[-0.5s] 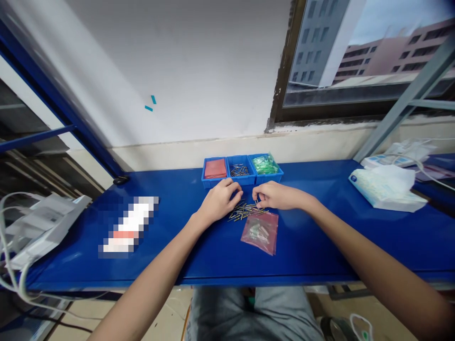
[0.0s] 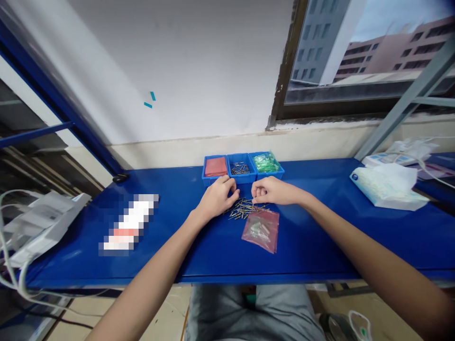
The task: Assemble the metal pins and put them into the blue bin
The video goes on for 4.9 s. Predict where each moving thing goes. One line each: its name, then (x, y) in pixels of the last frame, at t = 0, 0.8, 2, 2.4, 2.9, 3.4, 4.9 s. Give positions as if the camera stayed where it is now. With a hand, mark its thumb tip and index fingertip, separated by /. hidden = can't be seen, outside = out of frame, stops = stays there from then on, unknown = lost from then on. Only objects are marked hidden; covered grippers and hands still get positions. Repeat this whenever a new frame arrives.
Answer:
thin metal pin: (253, 202) (247, 192) (242, 188) (242, 188) (241, 189) (242, 189) (244, 185)
left hand: (238, 191)/(234, 194) (239, 192)/(239, 192) (239, 188)/(239, 191) (240, 188)/(242, 187) (239, 190)/(241, 183) (241, 186)/(241, 186) (244, 188)/(245, 186)
right hand: (252, 203)/(256, 201) (252, 190)/(252, 189) (244, 189)/(243, 193) (243, 190)/(244, 195) (243, 188)/(243, 191) (243, 190)/(243, 195) (245, 188)/(239, 185)

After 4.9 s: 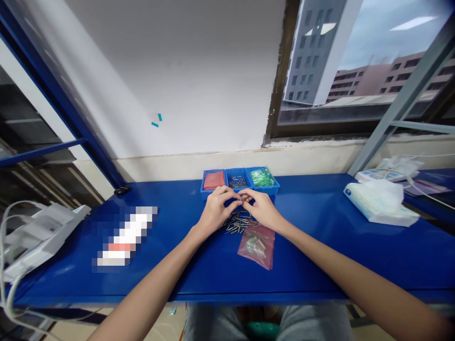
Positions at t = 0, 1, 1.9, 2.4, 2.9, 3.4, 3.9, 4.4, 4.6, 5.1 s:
thin metal pin: (241, 198) hidden hidden hidden hidden (242, 195) (240, 195) (239, 191) (244, 188) (239, 196)
left hand: (241, 201)/(242, 199) (230, 204)/(232, 204) (233, 198)/(237, 192) (237, 196)/(242, 190) (233, 192)/(235, 188) (245, 200)/(245, 202) (242, 197)/(242, 199) (242, 196)/(241, 195) (242, 195)/(243, 194) (236, 198)/(237, 199)
right hand: (242, 201)/(237, 198) (243, 210)/(243, 210) (238, 213)/(240, 215) (245, 213)/(240, 216) (242, 201)/(241, 206) (243, 194)/(242, 197) (242, 195)/(241, 194) (242, 195)/(240, 194) (246, 192)/(242, 192) (243, 197)/(240, 199)

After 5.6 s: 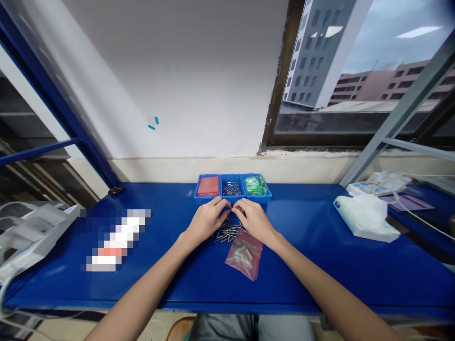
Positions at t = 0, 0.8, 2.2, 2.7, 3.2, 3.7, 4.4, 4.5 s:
left hand: (229, 210)/(229, 208) (228, 207)/(229, 206) (222, 212)/(236, 196) (231, 216)/(240, 199) (229, 207)/(232, 203) (229, 203)/(232, 205) (228, 208)/(236, 203) (230, 209)/(238, 206)
right hand: (234, 208)/(233, 212) (232, 209)/(229, 208) (234, 205)/(235, 203) (238, 204)/(236, 206) (237, 203)/(233, 203) (231, 208)/(230, 211) (234, 204)/(229, 204) (234, 207)/(228, 206)

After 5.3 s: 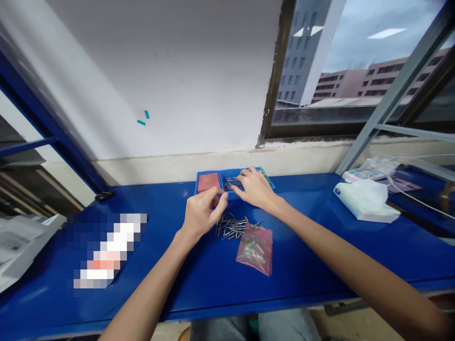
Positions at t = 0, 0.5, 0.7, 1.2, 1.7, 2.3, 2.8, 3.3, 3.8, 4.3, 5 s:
thin metal pin: hidden hidden hidden hidden hidden (233, 216) (238, 209) (234, 206) (235, 199) (244, 203) (243, 208)
left hand: (225, 195)/(223, 199) (234, 205)/(232, 210) (236, 209)/(231, 215) (235, 207)/(229, 215) (233, 205)/(235, 202) (231, 205)/(235, 193) (235, 209)/(235, 204) (231, 211)/(231, 207) (228, 204)/(230, 201) (237, 209)/(244, 205) (238, 209)/(241, 210)
right hand: (233, 185)/(237, 184) (239, 225)/(241, 218) (239, 227)/(239, 223) (239, 226)/(240, 224) (239, 221)/(241, 222) (238, 215)/(241, 220) (240, 209)/(238, 214) (236, 209)/(236, 213) (242, 203)/(237, 203) (244, 204)/(238, 205) (245, 209)/(244, 214)

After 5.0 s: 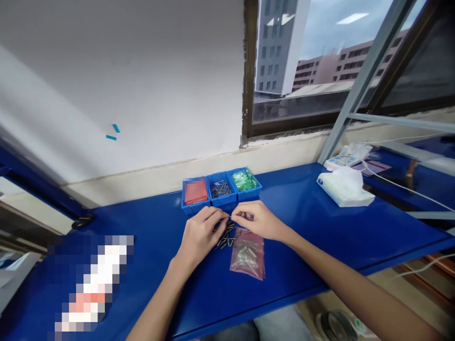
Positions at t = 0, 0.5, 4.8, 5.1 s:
thin metal pin: (230, 217) (228, 207) hidden hidden
left hand: (225, 220)/(229, 219) (227, 207)/(225, 208) (220, 304)/(247, 282) (226, 207)/(232, 202)
right hand: (233, 217)/(232, 222) (232, 212)/(227, 209) (266, 226)/(264, 228) (249, 226)/(246, 223)

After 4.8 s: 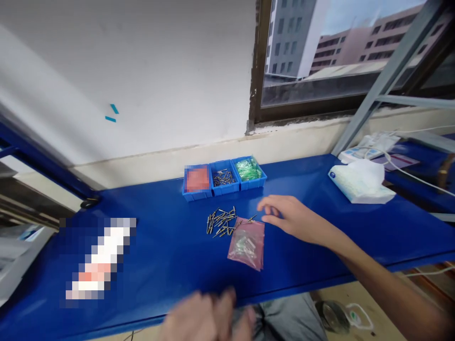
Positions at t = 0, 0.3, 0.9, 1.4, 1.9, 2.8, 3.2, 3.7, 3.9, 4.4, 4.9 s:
thin metal pin: hidden hidden hidden (242, 212) (229, 185) (226, 206) stops
left hand: (216, 291)/(244, 274) (226, 197)/(233, 192) (219, 198)/(225, 195) (215, 203)/(221, 200) (218, 207)/(223, 204) (227, 210)/(223, 211) (222, 205)/(223, 205) (222, 208)/(225, 204) (223, 210)/(223, 208) (219, 202)/(222, 195) (223, 206)/(223, 205)
right hand: (268, 218)/(266, 221) (250, 217)/(247, 213) (249, 210)/(247, 210) (246, 210)/(246, 214) (240, 189)/(231, 187) (226, 204)/(232, 208) (229, 201)/(227, 203) (226, 203)/(231, 211) stops

